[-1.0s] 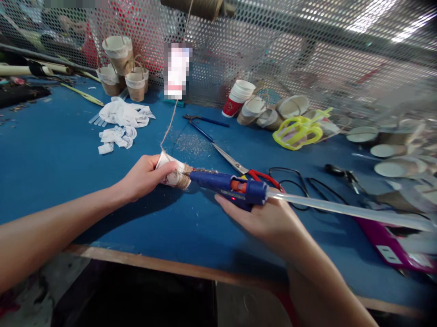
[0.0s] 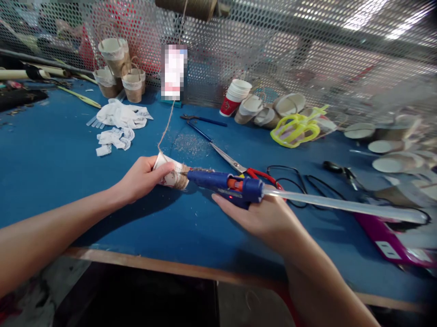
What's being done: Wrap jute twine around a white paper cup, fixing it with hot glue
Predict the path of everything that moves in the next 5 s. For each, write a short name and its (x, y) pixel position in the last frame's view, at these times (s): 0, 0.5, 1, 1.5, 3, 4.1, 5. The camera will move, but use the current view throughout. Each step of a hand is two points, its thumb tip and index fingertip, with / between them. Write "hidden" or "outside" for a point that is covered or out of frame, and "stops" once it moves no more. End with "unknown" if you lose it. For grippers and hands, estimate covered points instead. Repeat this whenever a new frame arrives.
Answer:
blue hot glue gun: (229, 185) (232, 182) (230, 177) (233, 178) (231, 175) (235, 177) (237, 179)
left hand: (175, 164)/(178, 171) (176, 165)/(178, 174) (176, 168)/(175, 178) (176, 169)/(175, 179) (176, 175)/(167, 188) (176, 175)/(166, 187) (176, 174)/(169, 186)
right hand: (215, 192)/(217, 198) (218, 190)/(221, 194) (216, 186)/(221, 191) (220, 189)/(227, 198) (217, 187)/(225, 194) (220, 190)/(236, 201) (221, 192)/(231, 201)

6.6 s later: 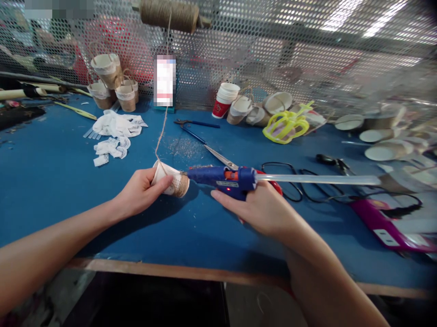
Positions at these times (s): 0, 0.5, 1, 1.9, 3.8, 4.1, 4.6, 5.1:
white paper cup partly wrapped in twine: (171, 181) (171, 180) (170, 180) (170, 180) (176, 194) (181, 204) stops
blue hot glue gun: (226, 178) (228, 180) (228, 184) (227, 186) (242, 154) stops
jute twine strand: (160, 140) (160, 140) (160, 140) (160, 140) (160, 140) (173, 145) (202, 146) (203, 148)
left hand: (172, 177)/(170, 187) (172, 177)/(173, 184) (172, 176)/(176, 183) (172, 175)/(176, 182) (177, 192)/(170, 204) (181, 200)/(174, 210) (184, 195)/(188, 197) (185, 192)/(184, 196)
right hand: (213, 191)/(220, 198) (215, 192)/(224, 201) (216, 195)/(223, 202) (214, 196)/(215, 196) (185, 159)/(185, 167) (169, 173)/(168, 179) (193, 167)/(192, 172) (195, 168)/(194, 173)

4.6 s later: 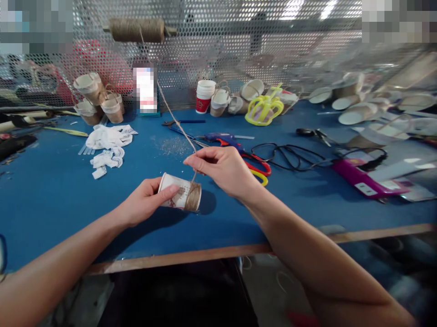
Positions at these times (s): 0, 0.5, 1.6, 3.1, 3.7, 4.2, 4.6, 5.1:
white paper cup partly wrapped in twine: (180, 193) (180, 194) (182, 199) (165, 176) (164, 178) (161, 178) (168, 180) (165, 181)
jute twine strand: (189, 141) (190, 142) (182, 153) (158, 143) stops
left hand: (181, 187)/(186, 190) (182, 184)/(182, 189) (183, 195)/(186, 200) (164, 165)/(168, 168) (165, 164)/(171, 172) (161, 160)/(169, 173) (173, 179)/(179, 180) (169, 171)/(173, 175)
right hand: (184, 160)/(185, 165) (186, 161)/(187, 166) (179, 170)/(184, 177) (174, 182)/(177, 160) (173, 187)/(175, 162) (172, 191)/(172, 163) (177, 173)/(175, 168) (174, 181)/(172, 168)

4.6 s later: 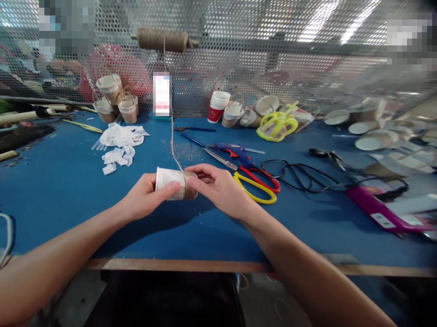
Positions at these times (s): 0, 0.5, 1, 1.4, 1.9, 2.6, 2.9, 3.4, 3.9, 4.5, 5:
white paper cup partly wrapped in twine: (176, 184) (173, 185) (173, 186) (179, 199) (181, 199) (180, 195) (180, 196) (170, 179) (174, 184) (177, 183) (178, 184)
blue hot glue gun: (236, 152) (236, 152) (236, 152) (236, 152) (236, 152) (236, 152) (236, 152) (236, 152) (239, 149) (229, 154) (228, 169)
jute twine strand: (173, 148) (173, 148) (173, 148) (180, 158) (182, 157) (179, 157) (180, 158) (168, 149) stops
left hand: (183, 184)/(187, 185) (179, 175)/(182, 180) (180, 176)/(181, 183) (186, 181)/(184, 197) (185, 181)/(186, 195) (184, 182)/(184, 195) (187, 185)/(187, 194) (175, 171)/(178, 172) (179, 180)/(182, 180) (186, 173)/(182, 179) (182, 176)/(183, 182)
right hand: (186, 178)/(183, 173) (182, 186)/(181, 173) (182, 186)/(180, 175) (182, 186)/(182, 187) (184, 182)/(184, 185) (187, 185)/(184, 187) (191, 181)/(189, 185) (214, 174)/(214, 166) (235, 156)/(237, 153) (217, 167)/(216, 171) (216, 183)/(219, 187)

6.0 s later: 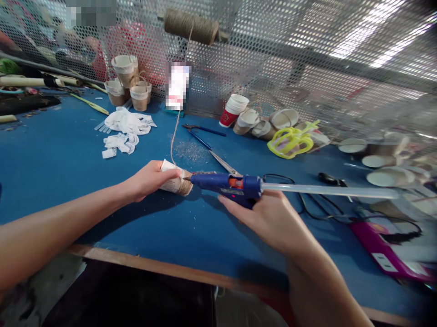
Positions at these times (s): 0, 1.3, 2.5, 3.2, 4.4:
left hand: (184, 173)/(189, 176) (184, 173)/(188, 178) (183, 177)/(190, 179) (183, 174)/(186, 181) (184, 182)/(181, 191)
right hand: (222, 195)/(238, 213) (222, 195)/(225, 198) (223, 198)/(230, 208) (223, 194)/(238, 211) (222, 191)/(239, 212)

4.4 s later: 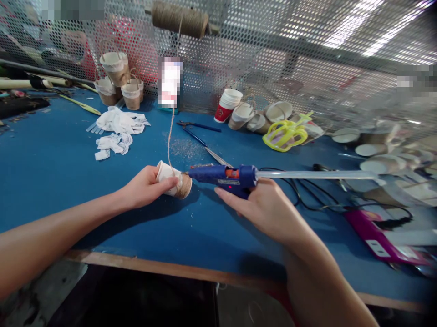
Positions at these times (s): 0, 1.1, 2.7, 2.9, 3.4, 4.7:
blue hot glue gun: (227, 176) (228, 183) (226, 189) stops
left hand: (180, 180)/(177, 190) (179, 175)/(183, 182) unknown
right hand: (217, 188)/(235, 208) (221, 193)/(232, 206) stops

